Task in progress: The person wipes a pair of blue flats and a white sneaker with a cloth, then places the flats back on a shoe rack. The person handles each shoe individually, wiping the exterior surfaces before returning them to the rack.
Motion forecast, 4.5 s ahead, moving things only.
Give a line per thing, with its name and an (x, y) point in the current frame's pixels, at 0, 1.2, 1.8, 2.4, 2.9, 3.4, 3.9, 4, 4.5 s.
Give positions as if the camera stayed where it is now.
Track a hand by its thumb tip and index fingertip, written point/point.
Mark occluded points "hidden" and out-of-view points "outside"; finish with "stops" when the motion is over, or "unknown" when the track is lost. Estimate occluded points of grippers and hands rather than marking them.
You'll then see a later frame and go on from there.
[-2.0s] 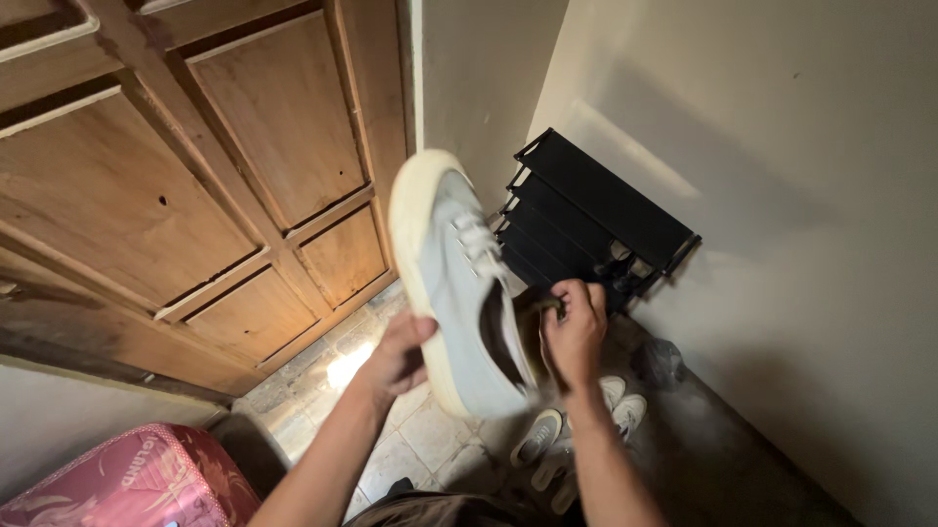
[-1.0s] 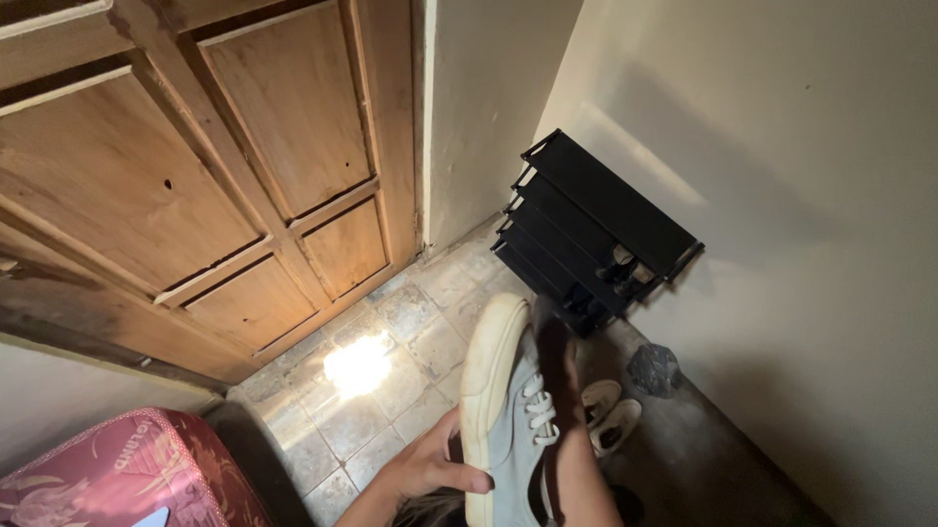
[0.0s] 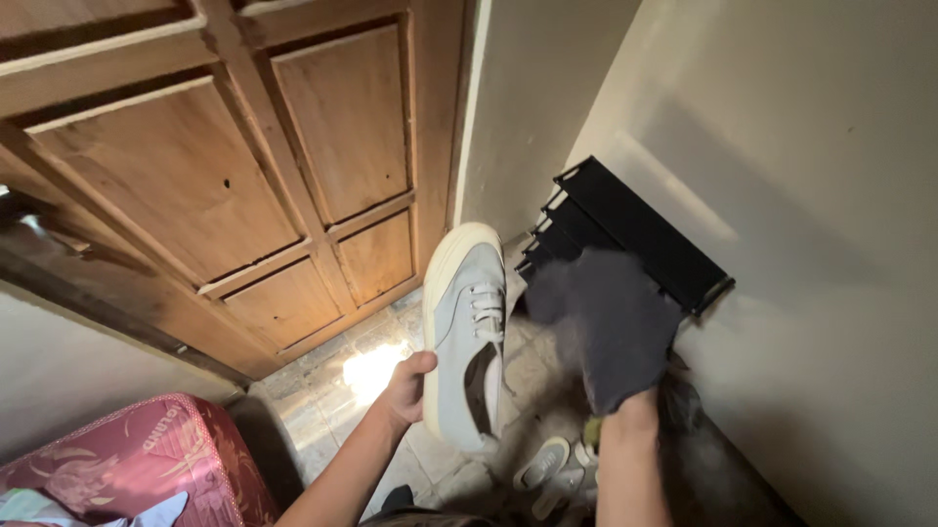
light blue sneaker with cream sole: (463, 337) (509, 317) (482, 304) (480, 302) (494, 313) (515, 319) (533, 298) (538, 287) (470, 275)
dark gray cloth: (608, 322) (558, 288) (530, 316) (524, 333) (545, 300) (577, 298) (616, 300) (625, 300) (598, 312)
left hand: (431, 355)/(477, 347) (514, 373)/(497, 290) (492, 356)/(492, 280) (497, 354)/(498, 288) (505, 350)/(499, 285) (521, 373)/(515, 296) (430, 254)/(490, 255) (417, 309)/(485, 275) (459, 284)/(462, 270)
right hand: (595, 292)/(597, 264) (522, 297)/(528, 263) (508, 329)/(492, 298) (511, 362)/(495, 333) (507, 322)/(501, 281) (558, 309)/(550, 278) (632, 270)/(649, 253) (643, 272)/(662, 259) (544, 314)/(564, 297)

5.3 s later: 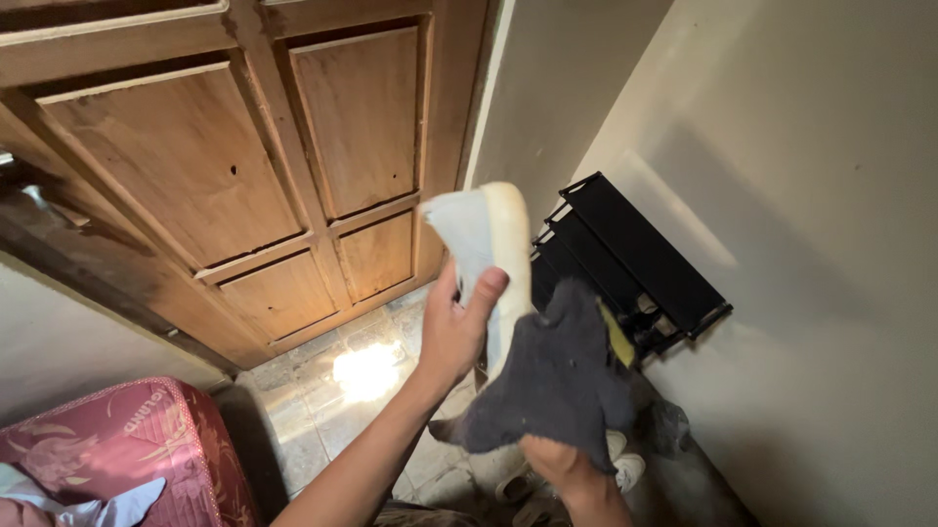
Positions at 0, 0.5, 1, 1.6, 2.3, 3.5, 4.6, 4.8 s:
light blue sneaker with cream sole: (495, 293) (505, 303) (500, 301) (496, 297) (508, 310) (509, 334) (515, 329) (517, 329)
dark gray cloth: (554, 378) (550, 369) (560, 349) (555, 359) (586, 344) (623, 322) (596, 350) (596, 354)
left hand: (492, 271)/(493, 248) (503, 268)/(513, 247) (504, 270)/(518, 247) (501, 249)/(521, 253) (518, 274)/(537, 263) (534, 311)/(537, 277) (532, 313)/(536, 281) (532, 324)/(533, 282)
right hand: (500, 378)/(516, 346) (500, 373)/(517, 333) (514, 356)/(525, 314) (504, 370)/(511, 327) (543, 332)/(550, 291) (569, 318)/(583, 285) (538, 339)/(556, 310) (546, 335)/(567, 308)

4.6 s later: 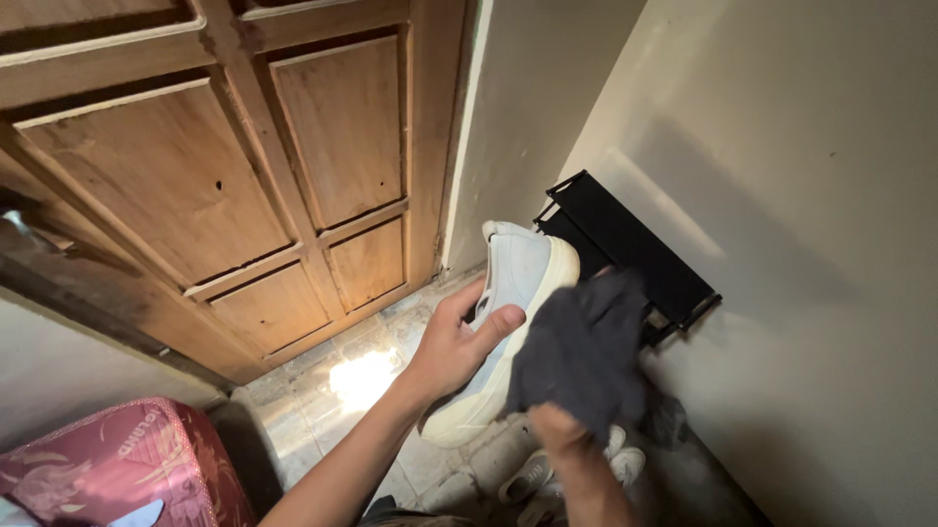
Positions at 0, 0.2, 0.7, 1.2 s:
light blue sneaker with cream sole: (506, 334) (507, 334) (501, 317) (506, 284)
dark gray cloth: (586, 351) (586, 356) (547, 376) (544, 339)
left hand: (522, 317)/(525, 286) (522, 328)/(522, 286) (514, 304)/(511, 270) (514, 249)/(515, 239)
right hand: (528, 343)/(545, 313) (536, 339)/(556, 311) (496, 364)/(513, 337) (498, 338)/(514, 308)

